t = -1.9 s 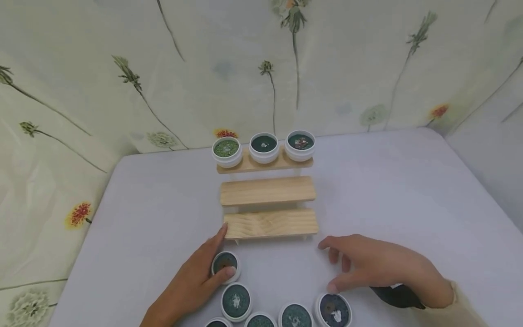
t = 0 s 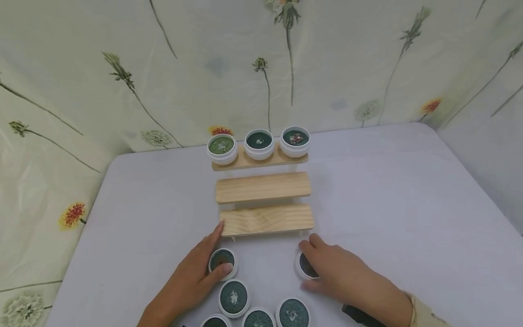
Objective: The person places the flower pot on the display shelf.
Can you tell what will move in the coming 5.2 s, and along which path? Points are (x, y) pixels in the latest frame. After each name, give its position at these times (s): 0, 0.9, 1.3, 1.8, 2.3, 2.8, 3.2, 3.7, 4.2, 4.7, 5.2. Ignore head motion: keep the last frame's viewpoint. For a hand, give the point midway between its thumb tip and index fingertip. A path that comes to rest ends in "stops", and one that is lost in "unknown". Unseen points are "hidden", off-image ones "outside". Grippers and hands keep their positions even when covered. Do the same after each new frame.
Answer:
white pot with dark brown-and-white picture top: (308, 265) (296, 268) (291, 270) (286, 263) (282, 247) (259, 204) (243, 193) (233, 188) (229, 185) stops
right hand: (311, 267) (300, 268) (297, 267) (295, 260) (289, 245) (270, 205) (253, 194) (247, 188) (243, 185) (243, 186) (254, 192)

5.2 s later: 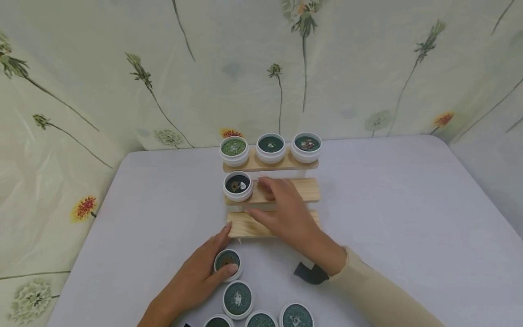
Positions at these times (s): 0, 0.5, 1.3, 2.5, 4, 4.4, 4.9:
white pot with teal patterned top: (297, 318) (297, 318) (297, 318) (297, 296) (283, 196) (276, 186) (273, 184)
right hand: (263, 195) (274, 219) (297, 314) (301, 296) (290, 196) (286, 187) (284, 186)

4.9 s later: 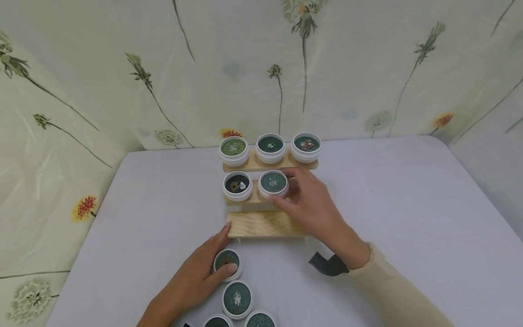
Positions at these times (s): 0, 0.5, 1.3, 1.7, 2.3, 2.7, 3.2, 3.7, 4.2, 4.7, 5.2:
white pot with teal patterned top: (261, 322) (261, 322) (261, 322) (261, 322) (258, 323) (266, 320) (285, 295) (305, 254) (315, 206) (316, 190) (311, 184)
right hand: (284, 187) (286, 187) (272, 288) (276, 318) (270, 323) (279, 323) (296, 293) (311, 253) (322, 208) (324, 192) (319, 186)

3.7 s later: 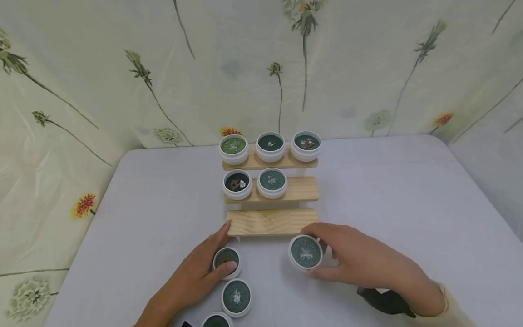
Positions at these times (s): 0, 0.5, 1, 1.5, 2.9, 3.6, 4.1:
white pot with teal patterned top: (305, 253) (315, 205) (316, 189) (311, 183) stops
right hand: (311, 251) (321, 207) (324, 191) (319, 185) (318, 251) (254, 304) (245, 302)

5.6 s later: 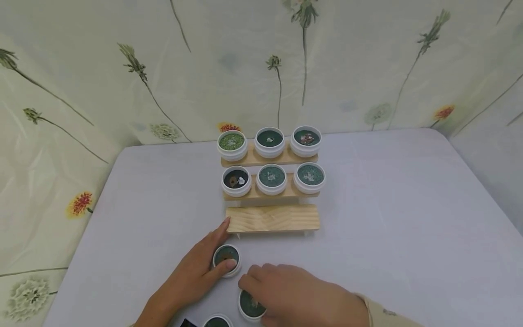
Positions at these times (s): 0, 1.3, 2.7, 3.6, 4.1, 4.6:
white pot with white figure on green top: (252, 304) (241, 219) stops
white pot with brown figure on green top: (226, 259) (226, 259) (226, 259) (226, 269) (247, 291) (264, 273)
right hand: (263, 302) (251, 218) (255, 247) (239, 266) (257, 287) (274, 269)

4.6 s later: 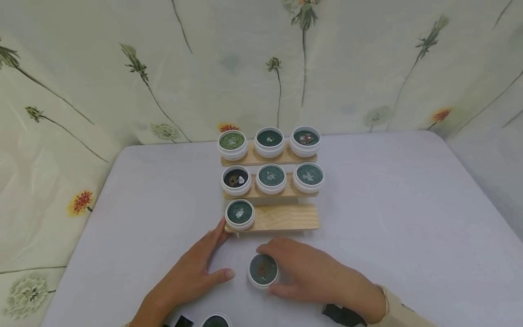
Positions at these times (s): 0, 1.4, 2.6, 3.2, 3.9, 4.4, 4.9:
white pot with brown figure on green top: (263, 271) (277, 215) stops
white pot with small motif on dark top: (215, 322) (215, 322) (215, 322) (215, 322) (253, 306) (278, 296) (304, 234)
right hand: (273, 267) (288, 216) (267, 276) (225, 318) outside (284, 295) (309, 234)

